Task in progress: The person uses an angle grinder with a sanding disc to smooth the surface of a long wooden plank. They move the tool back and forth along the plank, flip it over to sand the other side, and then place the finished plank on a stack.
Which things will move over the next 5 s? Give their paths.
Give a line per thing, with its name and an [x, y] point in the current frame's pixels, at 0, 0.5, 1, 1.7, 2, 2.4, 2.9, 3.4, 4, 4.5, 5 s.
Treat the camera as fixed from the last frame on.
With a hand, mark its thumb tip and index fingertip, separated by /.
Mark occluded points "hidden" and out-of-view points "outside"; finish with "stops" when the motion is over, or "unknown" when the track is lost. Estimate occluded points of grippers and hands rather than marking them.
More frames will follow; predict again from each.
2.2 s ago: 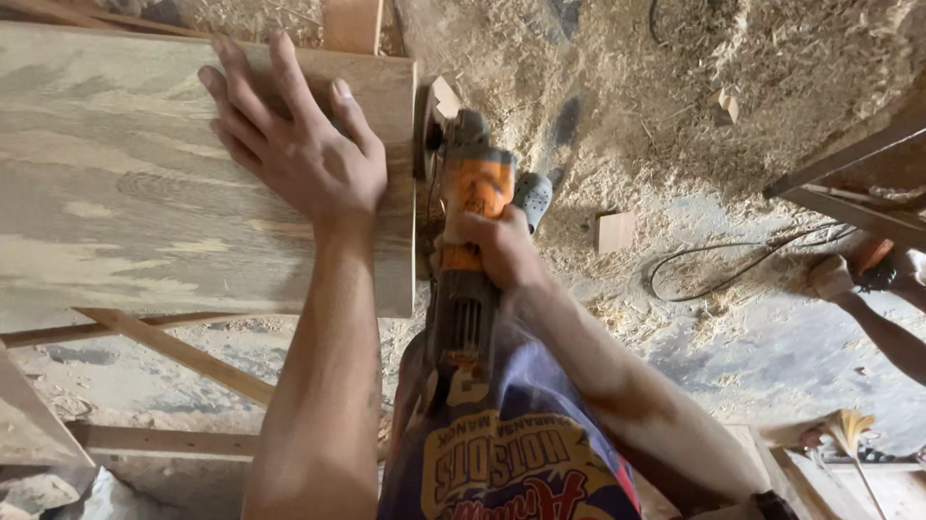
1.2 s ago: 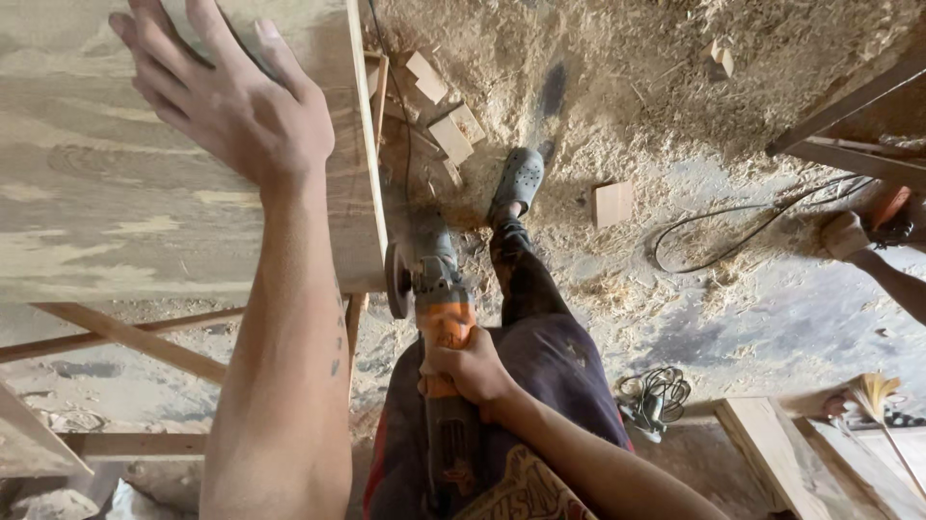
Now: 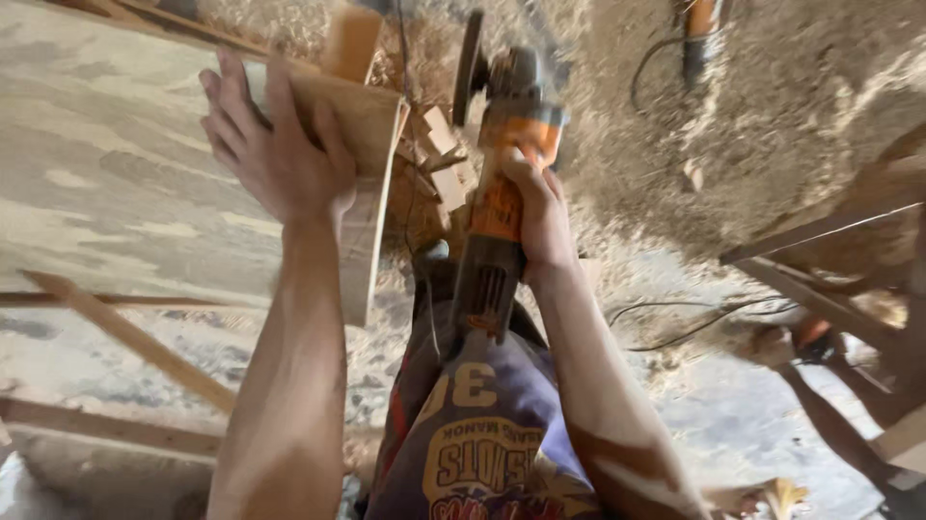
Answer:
orange and black angle grinder with sanding disc: [503, 188] [555, 124] outside hidden hidden hidden outside outside outside outside outside
long wooden plank: [152, 176] [172, 193] [152, 196] stops
left hand: [314, 103]/[273, 56] [331, 121]/[288, 75] outside unknown
right hand: [509, 163]/[491, 160] [554, 118]/[529, 118] outside unknown

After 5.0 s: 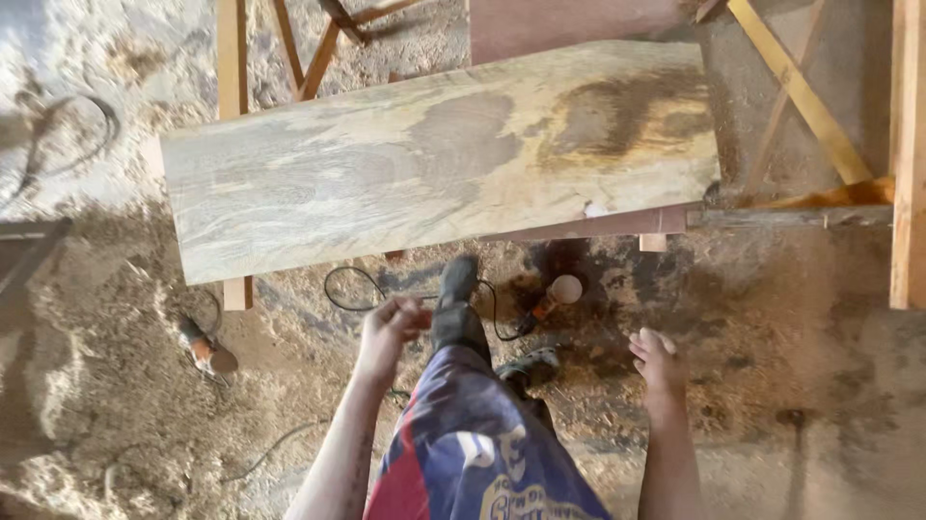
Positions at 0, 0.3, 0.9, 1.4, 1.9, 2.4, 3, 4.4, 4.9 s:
long wooden plank: [449, 159] [449, 159] [427, 163] [434, 159] [459, 181] [442, 263] [427, 291] [452, 287] [435, 286]
left hand: [414, 305]/[422, 308] [390, 164]/[392, 163] [414, 87]/[401, 107] [412, 79]/[384, 100] [389, 176]/[375, 162] [391, 295]/[400, 289] [446, 325]/[459, 291] [239, 238]/[188, 237] [446, 193]/[421, 202]
right hand: [643, 326]/[635, 326] [536, 267]/[525, 278] [509, 236]/[496, 251] [498, 242]/[491, 259] [578, 221]/[535, 198] [656, 300]/[646, 275] [615, 358]/[615, 346] [621, 367]/[613, 355] [607, 351]/[596, 344]

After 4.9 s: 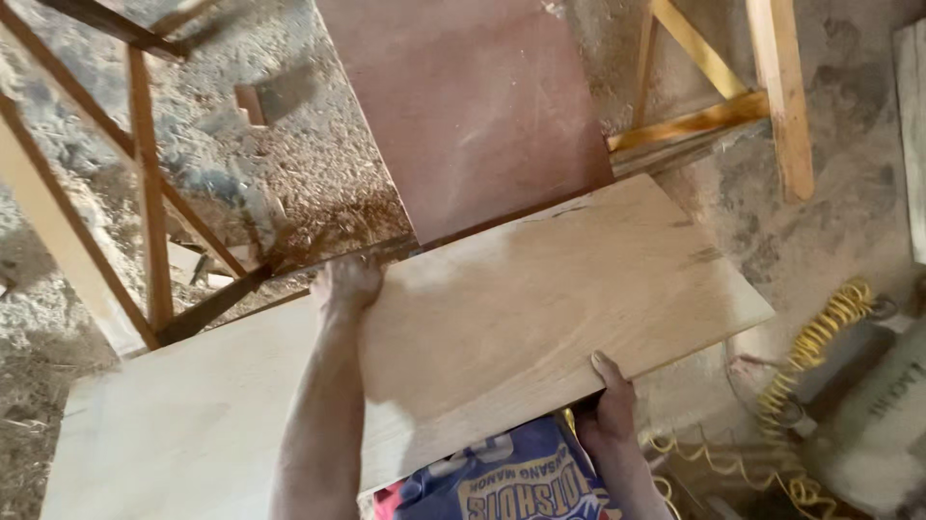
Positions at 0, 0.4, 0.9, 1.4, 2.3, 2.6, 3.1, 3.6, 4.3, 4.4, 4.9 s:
long wooden plank: [420, 361] [439, 351] [566, 376] [692, 368] outside outside outside outside outside outside outside
left hand: [385, 251]/[358, 264] [382, 250]/[356, 264] [494, 261]/[450, 257] [798, 273]/[747, 249] outside outside outside outside outside outside outside
right hand: [601, 357]/[586, 349] [594, 361]/[580, 348] [724, 419]/[700, 397] [822, 479]/[796, 447] outside/[881, 406] outside outside outside outside outside outside

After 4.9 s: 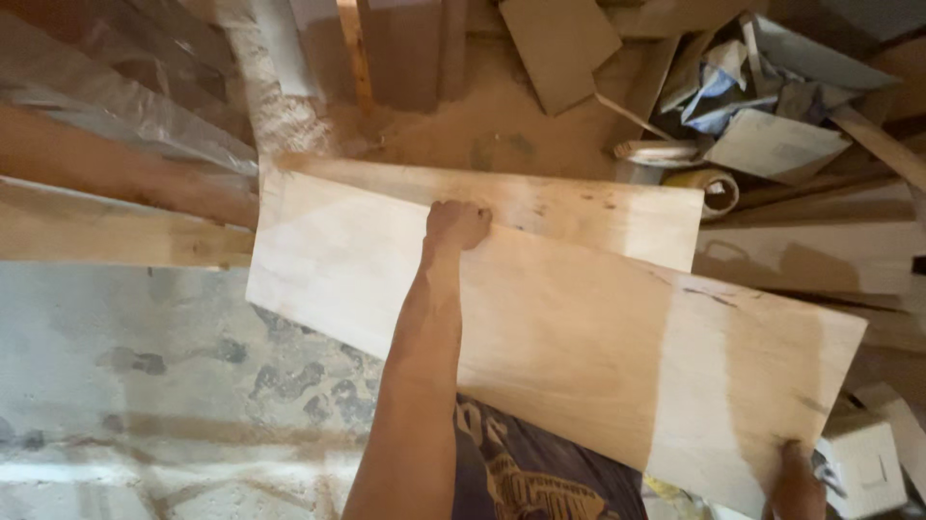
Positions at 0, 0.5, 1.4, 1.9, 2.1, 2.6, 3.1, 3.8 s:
long wooden plank: [535, 329] [514, 291] [510, 236] [484, 268] [484, 268] [484, 268] hidden hidden
left hand: [488, 211]/[476, 219] [482, 207]/[473, 190] [577, 310]/[557, 293] [485, 335]/[482, 332] [425, 390]/[427, 383] outside/[477, 514] outside outside
right hand: [818, 429]/[786, 426] [778, 383]/[748, 381] [716, 243]/[719, 236] [569, 341]/[573, 329] [522, 331]/[522, 314] outside/[464, 515] outside outside

